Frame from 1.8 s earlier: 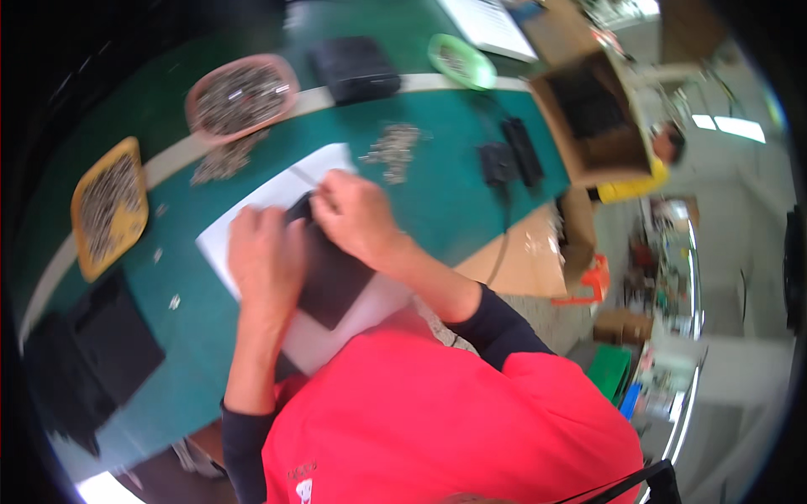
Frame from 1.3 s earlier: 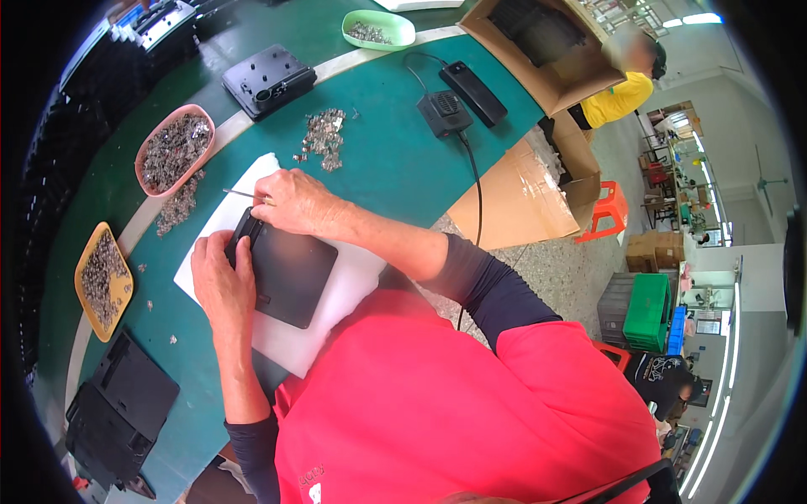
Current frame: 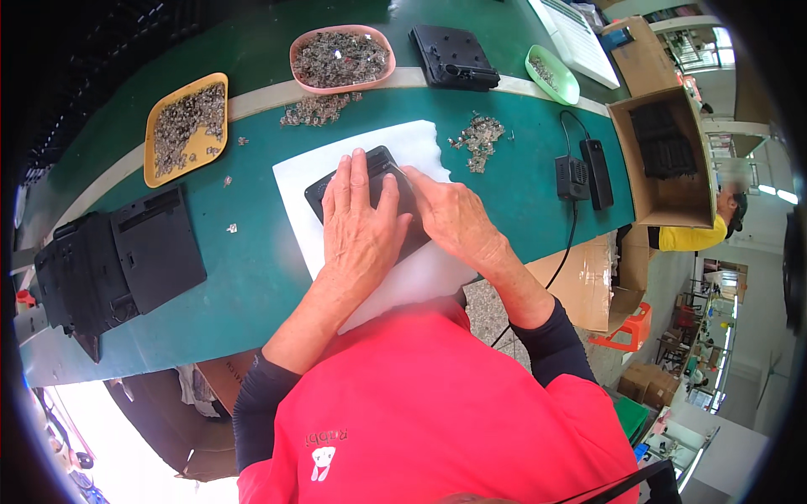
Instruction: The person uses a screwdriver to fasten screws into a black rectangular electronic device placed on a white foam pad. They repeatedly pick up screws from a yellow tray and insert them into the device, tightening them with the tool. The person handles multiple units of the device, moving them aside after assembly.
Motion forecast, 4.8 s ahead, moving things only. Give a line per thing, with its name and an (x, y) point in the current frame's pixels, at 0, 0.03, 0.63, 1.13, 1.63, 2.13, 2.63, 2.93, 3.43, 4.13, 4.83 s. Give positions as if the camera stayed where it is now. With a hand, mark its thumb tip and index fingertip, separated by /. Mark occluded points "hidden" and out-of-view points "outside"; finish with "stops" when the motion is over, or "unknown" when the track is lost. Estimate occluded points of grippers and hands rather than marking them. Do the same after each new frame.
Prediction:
black rectangular plastic device panel: (369, 210) (369, 210) (373, 211) (375, 211) (387, 226) (381, 234) (382, 231) (382, 228) (383, 230) (393, 222) (391, 225)
screwdriver with pale yellow handle: (417, 189) (417, 189) (423, 186) (423, 184) (409, 179) (394, 191) (388, 193) (385, 198) (387, 191) (401, 181) (399, 187)
left hand: (396, 219)/(391, 176) (396, 219)/(391, 176) (402, 219)/(392, 175) (405, 214)/(394, 174) (368, 200)/(358, 169) (355, 198)/(338, 184) (359, 198)/(342, 187) stops
right hand: (422, 194)/(410, 169) (422, 196)/(410, 170) (424, 189)/(410, 168) (426, 188)/(414, 175) (418, 184)/(403, 169) (401, 200)/(381, 179) (399, 204)/(376, 178) (392, 212)/(375, 180) (391, 201)/(377, 182) (410, 190)/(393, 181) (410, 201)/(387, 176)

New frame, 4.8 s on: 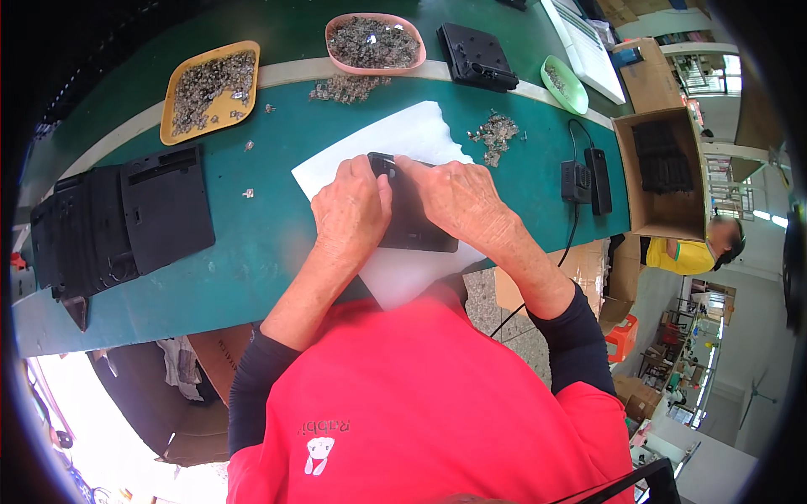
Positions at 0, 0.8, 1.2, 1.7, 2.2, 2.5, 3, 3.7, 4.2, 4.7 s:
black rectangular plastic device panel: (406, 208) (406, 209) (406, 206) (407, 204) (378, 212) (373, 211) (373, 211) (373, 211) (374, 219) (305, 192)
white foam pad: (396, 204) (396, 204) (396, 204) (395, 203) (392, 206) (393, 205) (393, 205) (393, 205) (397, 220) (345, 220)
screwdriver with pale yellow handle: (419, 171) (419, 173) (418, 170) (415, 166) (441, 171) (446, 175) (322, 105) (355, 95) (429, 164) (390, 188)
left hand: (381, 181)/(364, 166) (384, 185)/(370, 169) (383, 181)/(368, 167) (376, 175)/(359, 162) (379, 165)/(382, 143) (321, 123)/(319, 118) (210, 96)/(209, 84) (221, 88)/(220, 94) (343, 159)/(337, 161) (342, 117)/(334, 113)
right hand: (429, 185)/(407, 160) (413, 181)/(416, 178) (413, 178)/(420, 179) (412, 176)/(410, 172) (432, 176)/(423, 164) (434, 178)/(425, 176) (328, 107)/(328, 105) (342, 99)/(347, 99) (413, 153)/(416, 152) (371, 177)/(371, 185)

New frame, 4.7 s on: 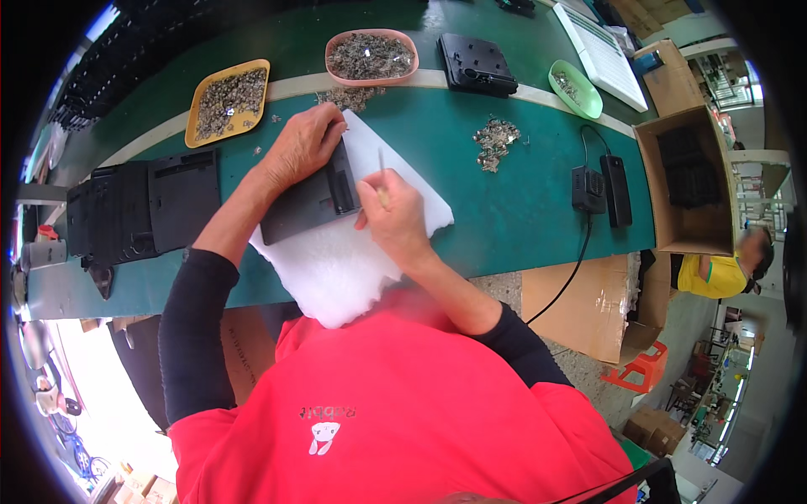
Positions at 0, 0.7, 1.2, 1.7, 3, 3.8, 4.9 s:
black rectangular plastic device panel: (308, 194) (340, 211) (340, 211) (349, 212) (349, 214) (344, 213) (340, 212)
screwdriver with pale yellow handle: (383, 192) (414, 180) (421, 168) (403, 162) (379, 169) (382, 159) (380, 162)
left hand: (342, 126)/(335, 122) (369, 178)/(370, 175) (368, 191)/(370, 192) (343, 179)/(341, 175) (332, 177)/(337, 169) (329, 169)/(331, 162) (341, 192)/(331, 164)
right hand: (364, 181)/(366, 189) (383, 176)/(384, 167) (388, 183)/(381, 183) (385, 167)/(386, 164) (381, 176)/(381, 168) (374, 181)/(373, 171) (370, 181)/(374, 172)

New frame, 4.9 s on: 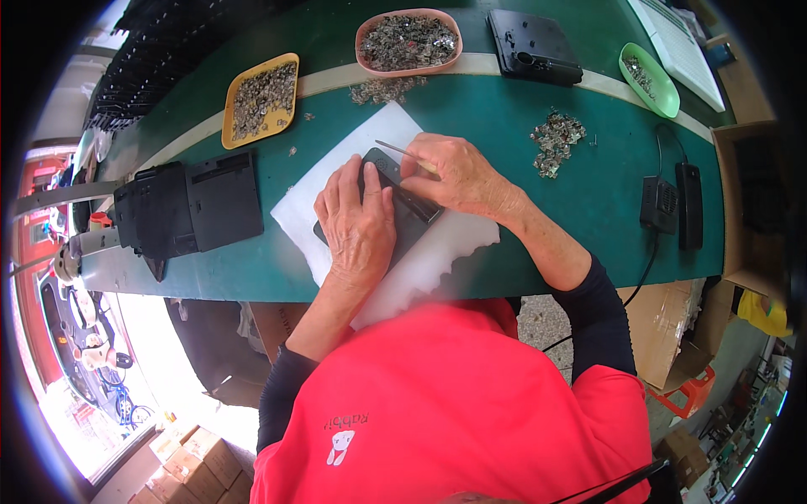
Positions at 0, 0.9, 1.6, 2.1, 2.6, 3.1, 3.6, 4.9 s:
black rectangular plastic device panel: (378, 214) (396, 219) (396, 219) (395, 218) (393, 219) (391, 214) (394, 215) (393, 209)
screwdriver with pale yellow handle: (421, 161) (451, 201) (450, 201) (448, 201) (447, 203) (416, 184) (417, 180) (407, 164)
left hand: (381, 192)/(368, 163) (391, 195)/(380, 168) (388, 210)/(411, 181) (385, 209)/(405, 183) (390, 212)/(409, 188) (395, 200)/(392, 172) (392, 200)/(363, 162) (376, 183)/(361, 160)
right hand: (411, 182)/(415, 171) (466, 213)/(444, 184) (463, 215)/(442, 184) (459, 215)/(435, 183) (450, 217)/(434, 183) (417, 203)/(423, 201) (422, 193)/(400, 166) (401, 171)/(399, 163)

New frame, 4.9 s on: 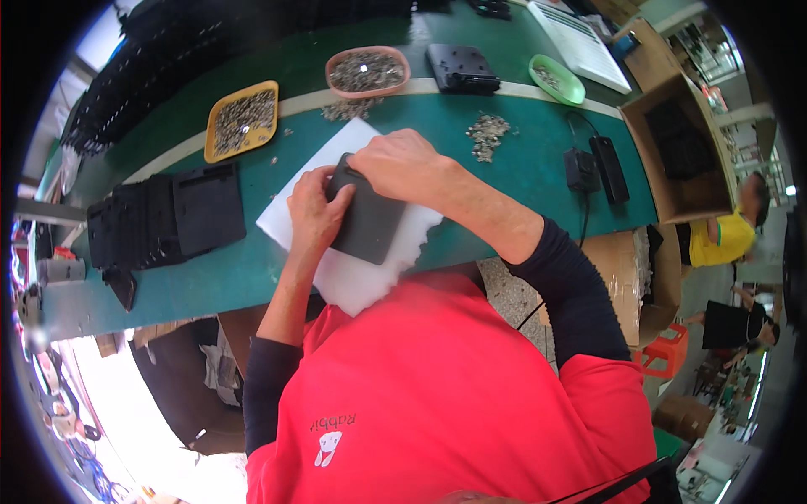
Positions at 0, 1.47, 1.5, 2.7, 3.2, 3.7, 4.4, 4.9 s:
black rectangular plastic device panel: (363, 210) (345, 204) stops
screwdriver with pale yellow handle: (376, 165) (413, 199) (413, 199) (417, 205) (417, 216) (417, 220) (416, 219) (418, 209)
left hand: (347, 189)/(332, 172) (376, 226)/(367, 203) (379, 225)/(369, 201) (385, 220)/(382, 210) (382, 220)/(381, 211) (382, 224)/(384, 217) (377, 227)/(383, 215) (384, 219)/(380, 203)
right hand: (372, 171)/(369, 166) (411, 200)/(413, 199) (413, 200)/(415, 199) (415, 206)/(414, 211) (418, 223)/(415, 217) (425, 222)/(417, 218) (424, 224)/(416, 220) (418, 208)/(418, 206)

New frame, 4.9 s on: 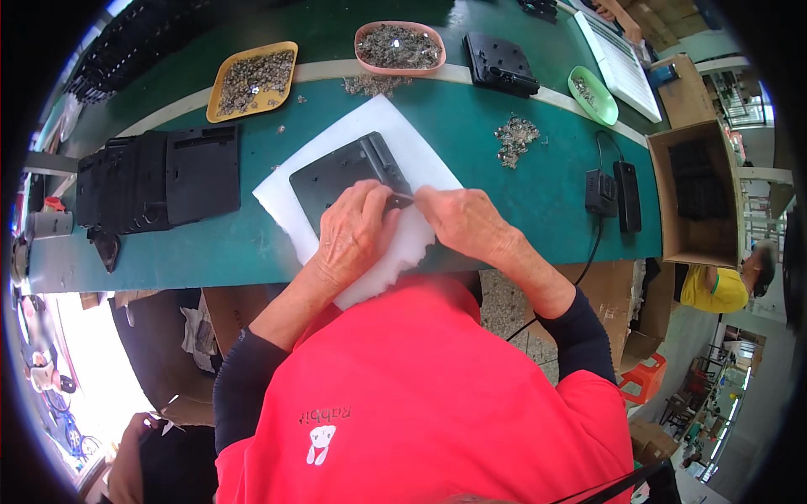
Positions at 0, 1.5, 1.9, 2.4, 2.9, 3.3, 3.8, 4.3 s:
screwdriver with pale yellow handle: (427, 204) (387, 175) (404, 123) (397, 104) (368, 116) (423, 116) (415, 153) (376, 139)
left hand: (390, 211)/(389, 193) (388, 211)/(388, 185) (391, 209)/(389, 179) (393, 208)/(390, 166) stops
right hand: (429, 203)/(428, 201) (388, 176)/(394, 168) (389, 141)/(405, 134) (381, 113)/(391, 113) (358, 131)/(379, 122) (398, 130)/(402, 124) (390, 162)/(398, 152) (368, 151)/(385, 148)

